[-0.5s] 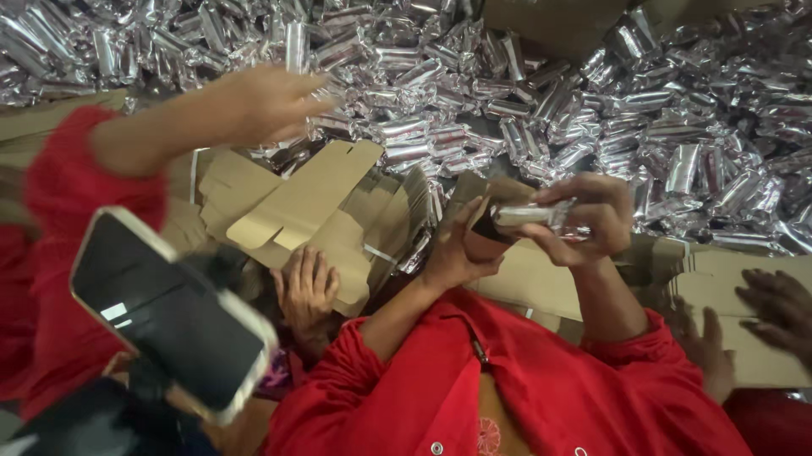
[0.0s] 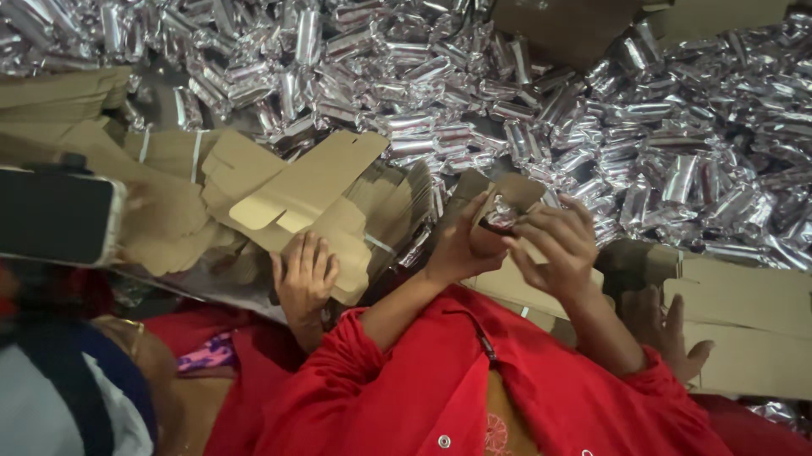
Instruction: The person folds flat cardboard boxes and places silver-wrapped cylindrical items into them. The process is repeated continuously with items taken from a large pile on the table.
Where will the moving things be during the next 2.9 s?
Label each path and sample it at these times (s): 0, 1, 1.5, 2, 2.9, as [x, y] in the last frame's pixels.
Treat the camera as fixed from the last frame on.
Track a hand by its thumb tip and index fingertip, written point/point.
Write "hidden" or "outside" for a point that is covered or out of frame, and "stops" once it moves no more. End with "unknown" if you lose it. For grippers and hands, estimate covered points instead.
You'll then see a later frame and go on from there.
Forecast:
small brown cardboard box: [500, 224] [501, 231] [493, 229] [497, 228] [529, 220]
left hand: [503, 260]/[480, 195] [508, 260]/[494, 216] [514, 258]/[483, 199] [510, 263]/[482, 197] [500, 264]/[471, 208]
right hand: [505, 232]/[516, 226] [512, 233]/[512, 195] [486, 236]/[485, 215] [496, 233]/[492, 216] [557, 215]/[579, 195]

